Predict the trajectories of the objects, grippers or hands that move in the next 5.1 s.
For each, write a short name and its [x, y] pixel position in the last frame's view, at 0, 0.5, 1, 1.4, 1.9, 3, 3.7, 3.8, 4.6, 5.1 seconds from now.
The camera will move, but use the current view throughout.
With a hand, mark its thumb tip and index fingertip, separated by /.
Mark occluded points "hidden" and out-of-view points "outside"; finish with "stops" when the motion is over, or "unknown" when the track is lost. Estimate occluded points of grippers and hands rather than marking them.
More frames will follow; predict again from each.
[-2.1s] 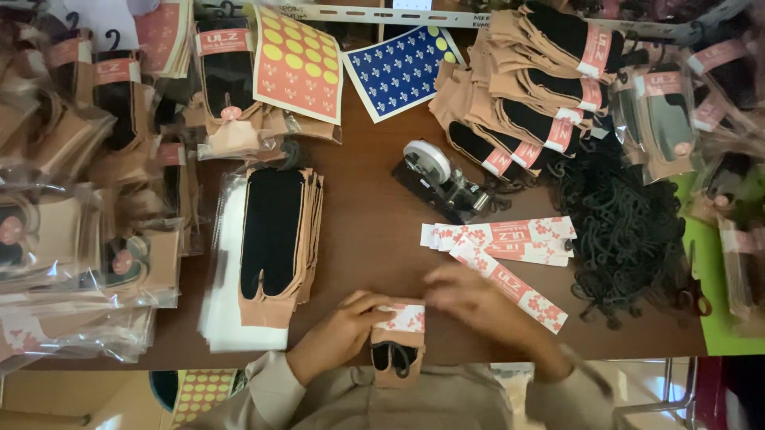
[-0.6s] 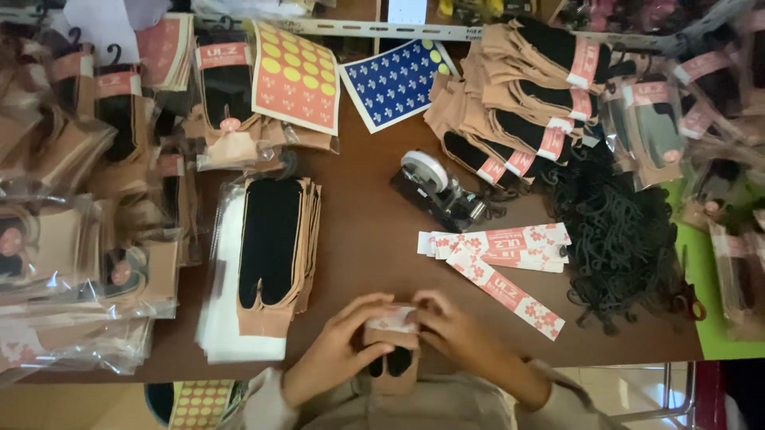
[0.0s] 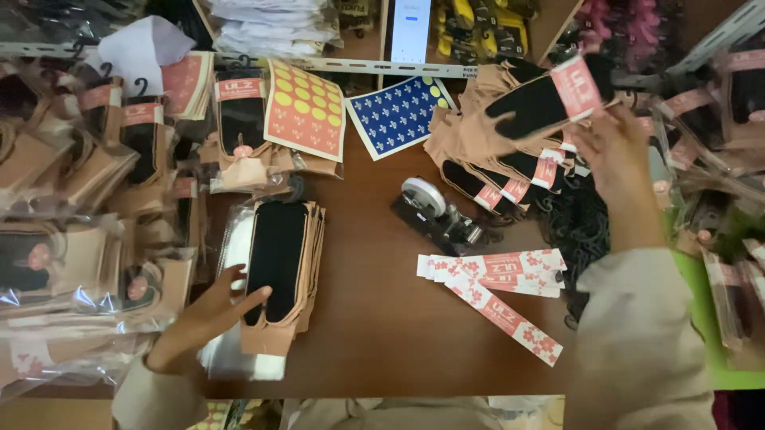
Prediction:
black and tan toe socks: [544, 105] [522, 118] stops
black and tan toe socks: [277, 272] [296, 272] [394, 342] [390, 346] [390, 346] [390, 343] [394, 371] [395, 373] [395, 372] [423, 332]
stack of black and tan toe socks: [290, 277] [291, 278] [387, 344] [381, 348] stops
pink floral paper label: [576, 88] [559, 104] stops
pink floral paper label: [504, 317] [504, 317] [478, 310] [472, 327] [395, 317] [389, 320] [397, 354] [396, 356] [396, 352] [429, 293]
left hand: [268, 288]/[243, 266] [296, 281]/[254, 266] [392, 355]/[382, 322] [375, 351]/[343, 300] [344, 319]/[353, 307] [361, 344]/[371, 334] [394, 378]/[385, 361] [395, 376]/[386, 363] [394, 369]/[384, 355] [311, 300]/[329, 299]
right hand: [591, 113]/[594, 105] [531, 272]/[535, 249] [496, 324]/[501, 319] [500, 315]/[498, 313] [461, 325]/[452, 302] [423, 344]/[415, 341] [464, 233]/[463, 230] [476, 231]/[468, 231] [409, 354]/[430, 319] [463, 299]/[463, 280]

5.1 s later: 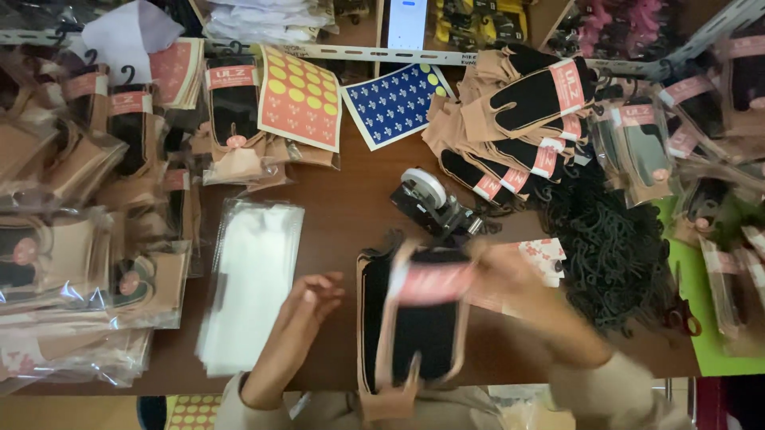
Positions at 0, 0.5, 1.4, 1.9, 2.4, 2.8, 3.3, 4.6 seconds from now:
black and tan toe socks: [424, 322] [493, 179] stops
black and tan toe socks: [373, 313] [373, 313] [373, 313] [384, 323] [386, 326] [388, 354] [393, 358] [411, 337]
pink floral paper label: [430, 283] [542, 149] stops
pink floral paper label: [483, 294] [483, 294] [391, 314] [385, 291] [388, 306] [390, 335] [394, 340] [417, 305]
left hand: [310, 292]/[328, 291] [311, 289]/[326, 281] [341, 313]/[329, 305] [359, 293]/[357, 286] [364, 314]/[366, 305] [360, 351]/[386, 337] [392, 363]/[387, 347] [324, 291]/[344, 287]
right hand: [465, 289]/[466, 270] [504, 286]/[507, 277] [453, 323]/[444, 306] [418, 300]/[416, 286] [416, 314]/[420, 301] [426, 346]/[407, 341] [475, 219]/[472, 214] [443, 304]/[432, 286]

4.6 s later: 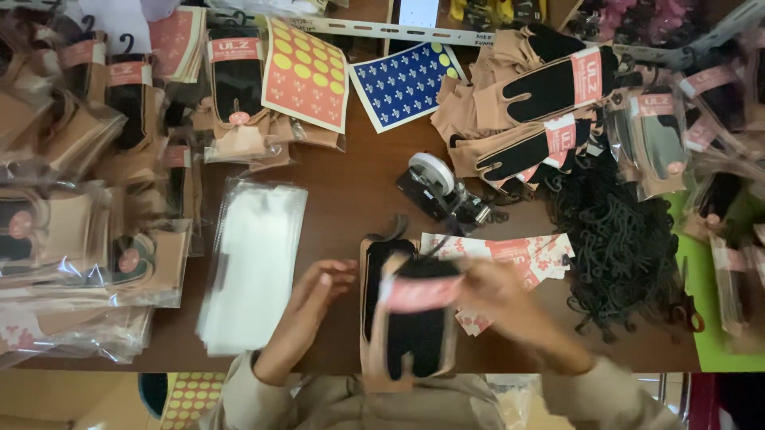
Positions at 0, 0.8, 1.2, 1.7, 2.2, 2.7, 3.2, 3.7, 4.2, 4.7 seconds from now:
black and tan toe socks: [415, 325] [503, 129] stops
pink floral paper label: [422, 293] [547, 130] stops
pink floral paper label: hidden [511, 260] [511, 260] [510, 271] [424, 300] [377, 322] [377, 317] [376, 319] [372, 329] [355, 340]
left hand: [327, 276]/[348, 272] [361, 291]/[365, 279] [363, 300]/[363, 279] [362, 306]/[361, 280] [423, 370]/[421, 290] [387, 325]/[386, 303] [383, 317]/[385, 300] [394, 353]/[389, 314] [395, 354]/[387, 322] [356, 350]/[366, 306]
right hand: [449, 293]/[439, 274] [542, 273]/[508, 260] [518, 254]/[511, 248] [503, 263]/[495, 256] [451, 301]/[459, 277] [398, 325]/[395, 303] [400, 322]/[394, 300] [398, 358]/[392, 326] [405, 357]/[399, 340] [469, 337]/[460, 322]

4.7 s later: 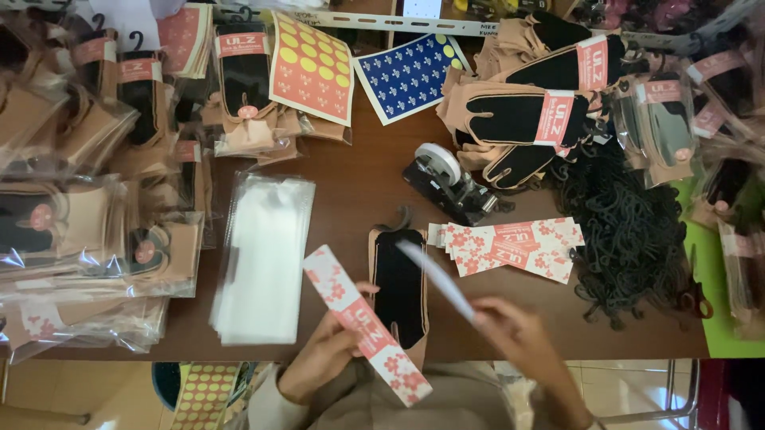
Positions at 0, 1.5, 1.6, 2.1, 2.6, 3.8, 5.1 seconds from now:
black and tan toe socks: [398, 296] [401, 295] [401, 290] [401, 316] [402, 317] [398, 309] [527, 154]
pink floral paper label: [367, 325] [401, 262] [402, 268] [400, 301] [403, 302] [397, 295] [574, 192]
pink floral paper label: [436, 278] [508, 263] [508, 263] [508, 263] [508, 263] [508, 263] [419, 315]
left hand: [369, 334]/[378, 292] [378, 261]/[369, 234] [378, 269]/[379, 255] [367, 308]/[396, 303] [402, 320]/[396, 303] [385, 297]/[386, 279] [406, 311]/[405, 282]
right hand: [479, 323]/[469, 308] [420, 265]/[430, 235] [424, 271]/[430, 250] [450, 289]/[434, 288] [489, 194]/[483, 190] [429, 312]/[415, 292] [432, 319]/[425, 311]

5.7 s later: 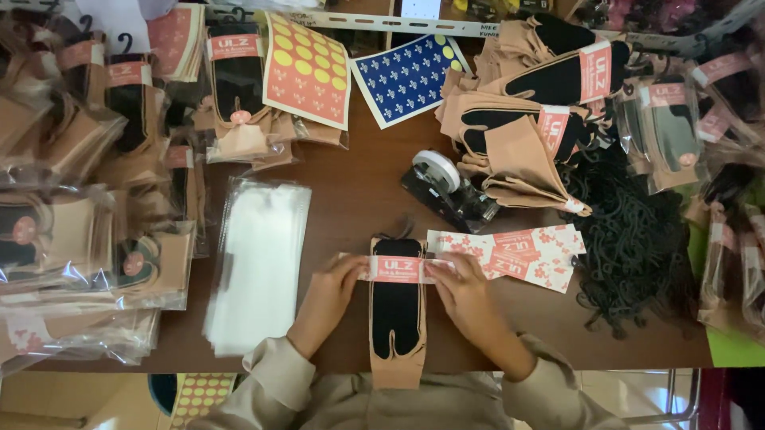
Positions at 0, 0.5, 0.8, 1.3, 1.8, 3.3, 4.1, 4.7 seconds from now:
black and tan toe socks: [527, 165] [527, 165] [527, 165] [527, 165] [597, 116] [577, 206] stops
black and tan toe socks: [397, 313] [397, 314] [399, 309] [399, 328] [400, 327] [400, 326] [397, 310] [603, 103]
pink floral paper label: [575, 205] [575, 205] [575, 205] [575, 205] [644, 128] [604, 196] stops
pink floral paper label: [397, 270] [397, 271] [397, 286] [401, 310] [399, 309] [401, 310] [394, 298] [616, 100]
left hand: [364, 270]/[370, 263] [375, 274]/[367, 245] [373, 308]/[384, 288] [374, 315]/[390, 317] [402, 329]/[392, 312] [402, 326]/[397, 309] [366, 272]/[384, 270] [362, 275]/[371, 266]
right hand: [434, 277]/[426, 267] [419, 276]/[428, 248] [422, 309]/[419, 307] [548, 228]/[578, 180] [624, 105]/[618, 90] [501, 223]/[499, 222] [421, 309]/[412, 296] [608, 224]/[620, 182]

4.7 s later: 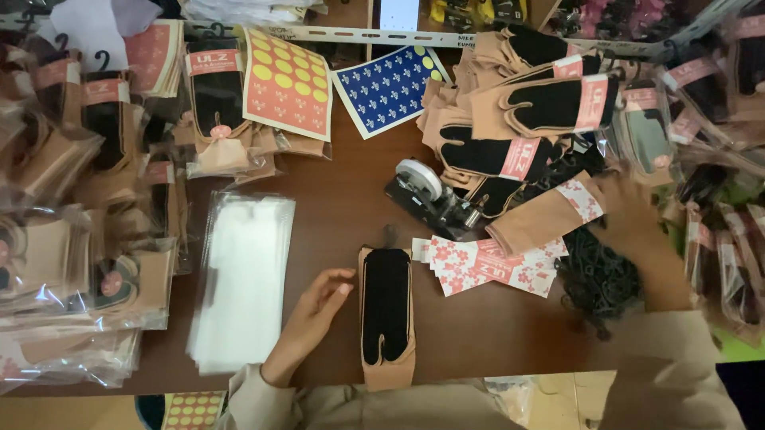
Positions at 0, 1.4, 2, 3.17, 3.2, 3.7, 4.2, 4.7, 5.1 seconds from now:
black and tan toe socks: [545, 214] [549, 74] [545, 84] stops
black and tan toe socks: [386, 315] [386, 315] [386, 315] [386, 315] [386, 315] [375, 324] [377, 333] [378, 350] [378, 349]
black tape dispenser: [433, 201] [433, 201] [433, 201] [433, 201] [433, 201] [433, 201] [433, 201] [433, 201] [413, 201]
pink floral paper label: [580, 199] [565, 29] [560, 38] stops
pink floral paper label: [495, 265] [495, 265] [496, 262] [376, 283] [377, 283] [378, 284] [379, 312] [382, 330] [384, 330]
left hand: [345, 287]/[354, 277] [365, 285]/[368, 267] [421, 309]/[401, 254] [329, 285]/[334, 274] [328, 288]/[338, 278] [359, 284]/[346, 255] [349, 327]/[371, 307] [381, 349]/[375, 334] [383, 344]/[379, 329]
right hand: [586, 226]/[595, 185] [559, 84]/[556, 59] [487, 265]/[494, 255] [409, 287]/[406, 279] [409, 289]/[406, 280] [394, 286]/[407, 259] [410, 324]/[393, 323] [448, 249]/[454, 211] [438, 224]/[434, 221]

